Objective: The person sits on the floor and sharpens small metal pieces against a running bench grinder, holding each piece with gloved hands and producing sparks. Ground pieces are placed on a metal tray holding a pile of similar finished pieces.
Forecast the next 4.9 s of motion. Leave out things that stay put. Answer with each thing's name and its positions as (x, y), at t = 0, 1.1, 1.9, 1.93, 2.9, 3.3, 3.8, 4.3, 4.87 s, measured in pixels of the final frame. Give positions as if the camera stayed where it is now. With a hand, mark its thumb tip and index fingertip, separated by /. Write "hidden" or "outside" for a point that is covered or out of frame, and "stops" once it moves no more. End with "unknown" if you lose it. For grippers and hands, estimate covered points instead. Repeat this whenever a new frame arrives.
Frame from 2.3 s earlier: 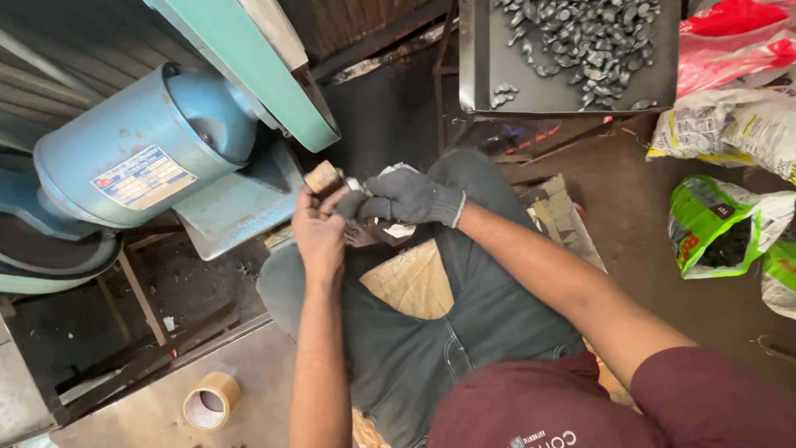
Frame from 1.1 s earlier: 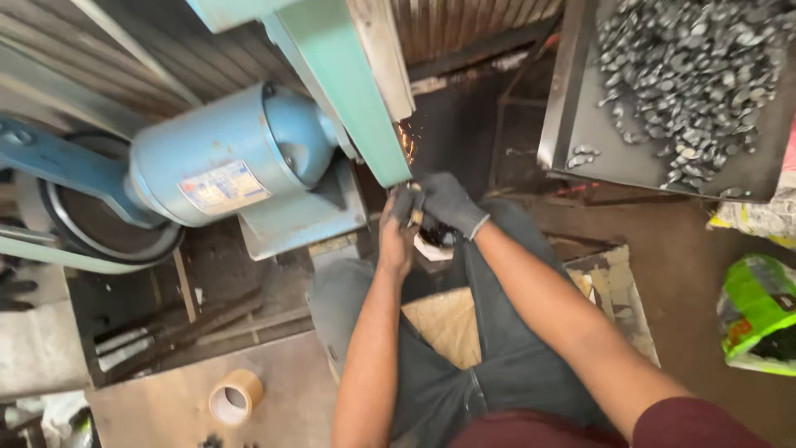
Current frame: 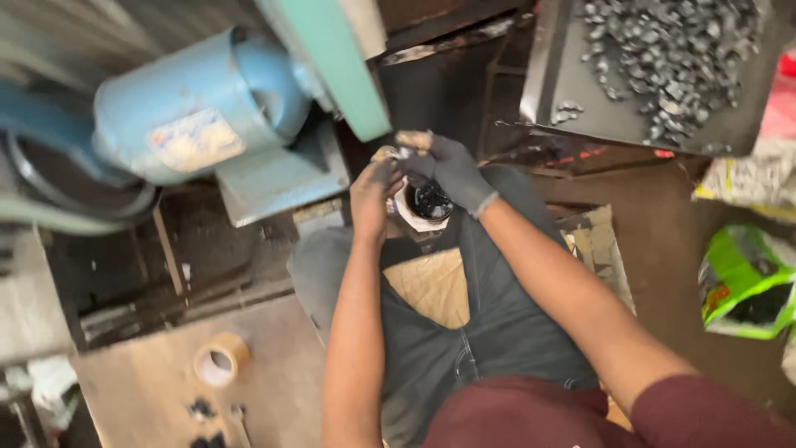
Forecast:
small metal piece: (403, 153) (396, 149) (389, 144) (395, 146) hidden hidden hidden hidden hidden
small metal piece: hidden hidden hidden hidden (394, 177) (383, 156) (389, 156) (397, 149) (408, 171)
left hand: (380, 175)/(386, 159) (378, 177)/(373, 157) (368, 178)/(382, 161) (372, 179)/(382, 165) (386, 194)/(379, 164) (377, 172)/(384, 166) (385, 181)/(381, 164) (380, 172)/(388, 153) (389, 191)/(385, 174)
right hand: (410, 157)/(405, 146) (400, 157)/(397, 144) (412, 133)/(410, 122) (420, 131)/(420, 121) (411, 191)/(406, 175) (389, 173)/(394, 176) (393, 179)/(398, 165) (405, 143)/(397, 143) (405, 182)/(411, 166)

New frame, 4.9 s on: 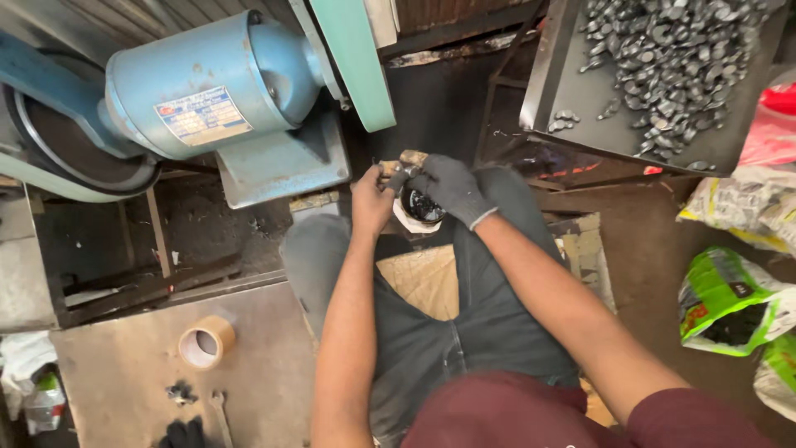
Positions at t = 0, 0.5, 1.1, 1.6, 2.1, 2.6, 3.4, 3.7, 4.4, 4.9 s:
small metal piece: (408, 169) (386, 148) (405, 160) (397, 134) hidden hidden hidden hidden hidden hidden
small metal piece: hidden hidden hidden hidden hidden (414, 183) (383, 150) (387, 146) (387, 151) (394, 143)
left hand: (388, 187)/(385, 171) (379, 164)/(376, 161) (383, 169)/(387, 167) (370, 164)/(387, 150) (418, 212)/(418, 192) (399, 185)/(399, 169) (376, 167)/(386, 160) (377, 164)/(388, 150) (385, 173)/(380, 161) (378, 168)/(383, 154)
right hand: (405, 179)/(411, 164) (392, 158)/(392, 151) (407, 164)/(409, 147) (407, 122)/(403, 117) (594, 110)/(612, 96) (421, 193)/(427, 171) (389, 162)/(390, 164) (386, 158)/(384, 151) (395, 173)/(396, 160) (408, 142)/(399, 141)

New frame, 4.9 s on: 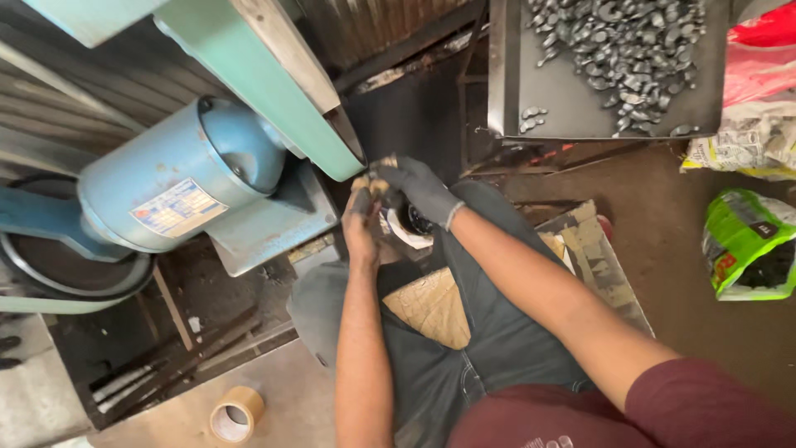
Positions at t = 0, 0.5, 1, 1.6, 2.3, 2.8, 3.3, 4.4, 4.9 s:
small metal piece: (372, 175) (385, 197) (364, 184) (385, 189) hidden hidden hidden hidden hidden
left hand: (362, 203)/(365, 187) (376, 210)/(369, 200) (360, 197)/(356, 194) (368, 201)/(370, 197) (370, 209)/(373, 204) (446, 211)/(448, 190) (423, 187)/(403, 158) (367, 198)/(370, 179) (371, 205)/(374, 186)
right hand: (384, 173)/(376, 173) (392, 205)/(385, 187) (371, 191)/(374, 186) (386, 191)/(385, 176) (434, 149)/(432, 137) unknown

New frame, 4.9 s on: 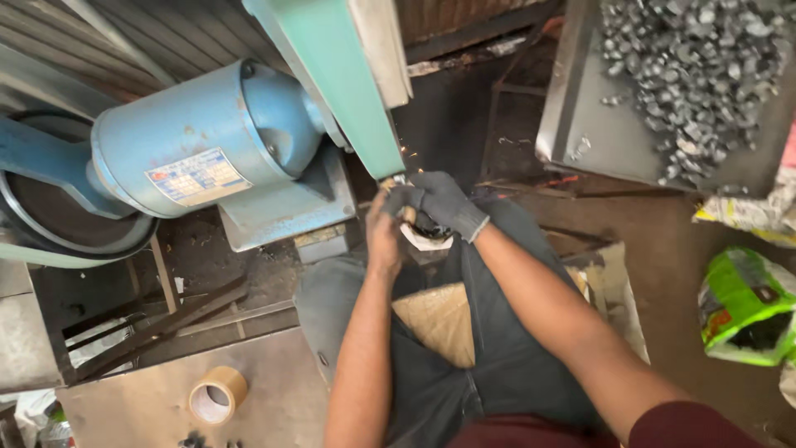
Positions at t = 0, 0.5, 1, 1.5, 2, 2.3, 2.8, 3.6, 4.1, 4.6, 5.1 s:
small metal piece: (399, 179) (419, 200) (404, 166) (411, 195) (394, 175) (408, 185) (404, 166) hidden hidden hidden hidden
small metal piece: hidden hidden hidden hidden hidden hidden hidden (480, 169) (421, 220) (392, 194) (403, 191)
left hand: (393, 204)/(398, 184) (400, 213)/(405, 214) (385, 190)/(402, 171) (389, 213)/(387, 195) (388, 188)/(388, 192) (387, 194)/(388, 187) (386, 197)/(402, 174) (427, 221)/(425, 191) (397, 225)/(390, 192) (378, 205)/(383, 202) (394, 220)/(398, 198)
right hand: (408, 186)/(404, 194) (421, 213)/(415, 192) (416, 150)/(410, 150) (414, 217)/(414, 210) (403, 190)/(407, 190) (409, 193)/(410, 172) (412, 147)/(408, 146) (485, 176)/(488, 168) (422, 236)/(428, 227) (397, 210)/(395, 201) (406, 212)/(405, 206)

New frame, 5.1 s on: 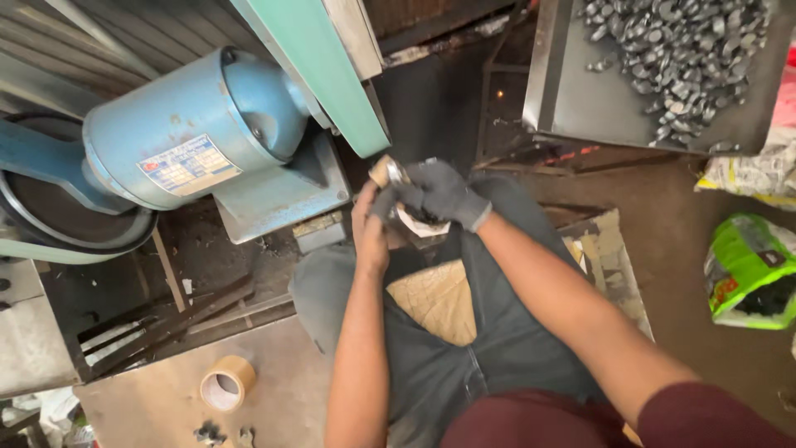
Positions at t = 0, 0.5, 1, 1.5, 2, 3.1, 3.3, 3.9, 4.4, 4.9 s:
small metal piece: (394, 172) (395, 158) (399, 176) (395, 149) (392, 171) (395, 152) (394, 150) hidden hidden hidden
small metal piece: hidden hidden hidden hidden hidden hidden hidden hidden (438, 176) (412, 200)
left hand: (387, 201)/(391, 180) (385, 179)/(388, 164) (383, 187)/(387, 183) (376, 179)/(386, 159) (374, 191)/(369, 176) (377, 183)/(387, 162) (371, 190)/(389, 158) (430, 226)/(431, 201) (416, 196)/(418, 179) (393, 204)/(385, 176)
right hand: (398, 192)/(397, 187) (391, 164)/(391, 163) (407, 175)/(400, 168) (409, 146)/(399, 141) (401, 178)/(403, 177) (404, 139)/(399, 132) (399, 134)/(397, 132) (591, 93)/(596, 94) (446, 176)/(450, 157) (415, 221)/(418, 211)

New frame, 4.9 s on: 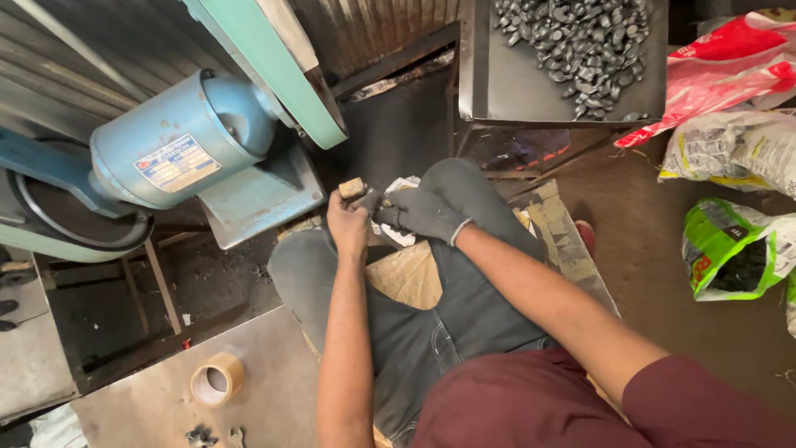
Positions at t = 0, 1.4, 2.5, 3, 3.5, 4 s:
small metal piece: (381, 200) (365, 177) (362, 161) (371, 185) (353, 171) (369, 170)
left hand: (364, 205)/(355, 181) (358, 201)/(359, 186) (348, 188)/(358, 173) (359, 198)/(354, 184) (346, 185)/(342, 178) (352, 195)/(354, 176)
right hand: (383, 216)/(388, 210) (370, 193)/(379, 191) (369, 150)/(365, 153) (376, 198)/(385, 191) (364, 170)/(369, 173) (366, 176)/(369, 158)

